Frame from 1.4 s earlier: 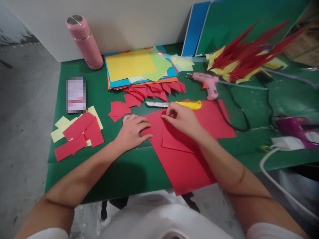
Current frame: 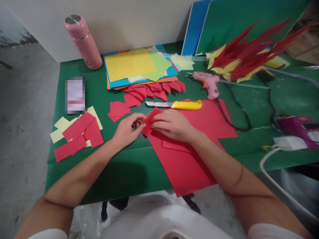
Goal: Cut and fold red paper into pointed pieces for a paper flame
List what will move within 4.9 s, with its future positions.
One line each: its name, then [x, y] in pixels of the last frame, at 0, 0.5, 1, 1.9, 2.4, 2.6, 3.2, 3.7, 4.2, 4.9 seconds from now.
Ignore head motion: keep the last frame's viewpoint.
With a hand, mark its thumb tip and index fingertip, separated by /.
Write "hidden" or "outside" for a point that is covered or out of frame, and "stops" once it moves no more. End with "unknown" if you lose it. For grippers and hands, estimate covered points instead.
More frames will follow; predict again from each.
small folded red paper piece: [150, 123] [151, 124] [151, 125] [150, 122] [150, 122] [150, 122] [150, 122] [150, 123] [152, 125] [156, 127]
left hand: [144, 124]/[146, 120] [144, 124]/[149, 125] [146, 125]/[151, 125] [147, 129]/[149, 128] [145, 129]/[149, 128] [145, 129]/[149, 128] [139, 133]/[150, 123] [143, 132]/[151, 121] [142, 132]/[151, 120] [143, 129]/[152, 126]
right hand: [154, 126]/[152, 128] [151, 133]/[149, 134] [151, 135]/[151, 134] [150, 129]/[154, 131] [150, 131]/[151, 132] [152, 133]/[149, 133] [152, 133]/[149, 134] [153, 136]/[146, 136] [157, 128]/[157, 130] [160, 122]/[153, 114]

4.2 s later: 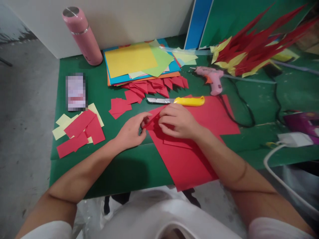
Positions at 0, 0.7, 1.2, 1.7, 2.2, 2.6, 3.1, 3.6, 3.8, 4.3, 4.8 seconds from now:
small folded red paper piece: [153, 121] [158, 124] [160, 126] stops
left hand: [143, 129]/[152, 116] [144, 126]/[153, 122] [144, 126]/[154, 122] [144, 126]/[152, 123] [145, 126]/[152, 123] [145, 126]/[152, 123] stops
right hand: [158, 125]/[158, 126] [162, 119]/[154, 111] [158, 115]/[152, 113] [159, 115]/[154, 117] [160, 117]/[153, 118] [160, 117]/[153, 119] [160, 117]/[154, 119] [163, 115]/[157, 116] [156, 116]/[155, 115] [156, 117]/[154, 119] [158, 120]/[152, 121]

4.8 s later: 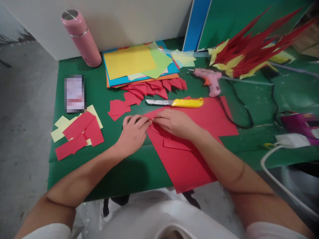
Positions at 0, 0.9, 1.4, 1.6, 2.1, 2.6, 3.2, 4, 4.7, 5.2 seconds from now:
small folded red paper piece: [159, 127] [159, 128] [159, 128] [159, 128] [159, 128] [159, 127] [158, 126] [153, 119] stops
right hand: [157, 122]/[151, 122] [158, 121]/[154, 122] [159, 122]/[154, 122] [159, 122]/[154, 122] [159, 122]/[155, 123] [159, 123]/[159, 122] [162, 121]/[165, 121] [156, 126]/[154, 127] stops

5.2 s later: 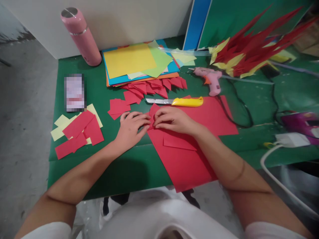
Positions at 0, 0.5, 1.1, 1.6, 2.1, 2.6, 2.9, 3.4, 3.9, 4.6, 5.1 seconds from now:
left hand: [148, 125]/[151, 124] [149, 125]/[151, 124] [147, 125]/[149, 128] [148, 125]/[148, 127] [146, 130]/[148, 132] [144, 128]/[148, 130] [147, 125]/[149, 127] [145, 129]/[149, 132] [142, 131]/[144, 135] [144, 130]/[147, 134] [143, 129]/[147, 134]
right hand: [155, 126]/[154, 127] [153, 122]/[154, 124] [153, 122]/[154, 125] [152, 122]/[154, 124] [153, 122]/[154, 123] [151, 122]/[154, 121] [151, 122]/[154, 121] [152, 122]/[153, 124] [151, 122]/[153, 124] [151, 123]/[154, 123] [155, 120]/[162, 117]

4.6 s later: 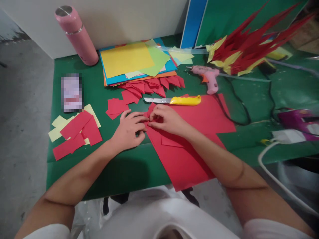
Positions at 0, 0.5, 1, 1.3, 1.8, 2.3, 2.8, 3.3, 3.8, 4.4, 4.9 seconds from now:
left hand: [142, 129]/[146, 133] [141, 128]/[145, 133] [146, 135]/[154, 138] [150, 136]/[156, 138] [152, 138]/[158, 138] [151, 137]/[159, 135] [150, 135]/[156, 132] stops
right hand: [149, 123]/[152, 122] [154, 119]/[160, 116] [164, 112]/[160, 116] [160, 110]/[155, 109] [154, 118]/[152, 104] [153, 112]/[150, 106] [152, 113]/[151, 112] [152, 112]/[150, 113] [152, 114]/[150, 117] [152, 115]/[150, 117] [154, 117]/[149, 118]

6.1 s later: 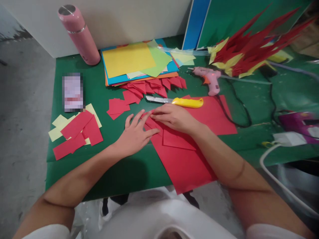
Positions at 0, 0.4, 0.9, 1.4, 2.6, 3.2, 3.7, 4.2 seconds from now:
left hand: [151, 135]/[158, 131] [151, 134]/[158, 130] [151, 134]/[158, 130] [150, 129]/[151, 119] [144, 125]/[149, 129] [144, 125]/[151, 126] [148, 126]/[151, 127] [151, 127]/[149, 130]
right hand: [156, 120]/[151, 121] [156, 117]/[151, 119] [163, 112]/[155, 116] [154, 130]/[149, 113] [157, 123]/[154, 125] [157, 127]/[156, 129] [153, 124]/[156, 126] [152, 122]/[156, 125]

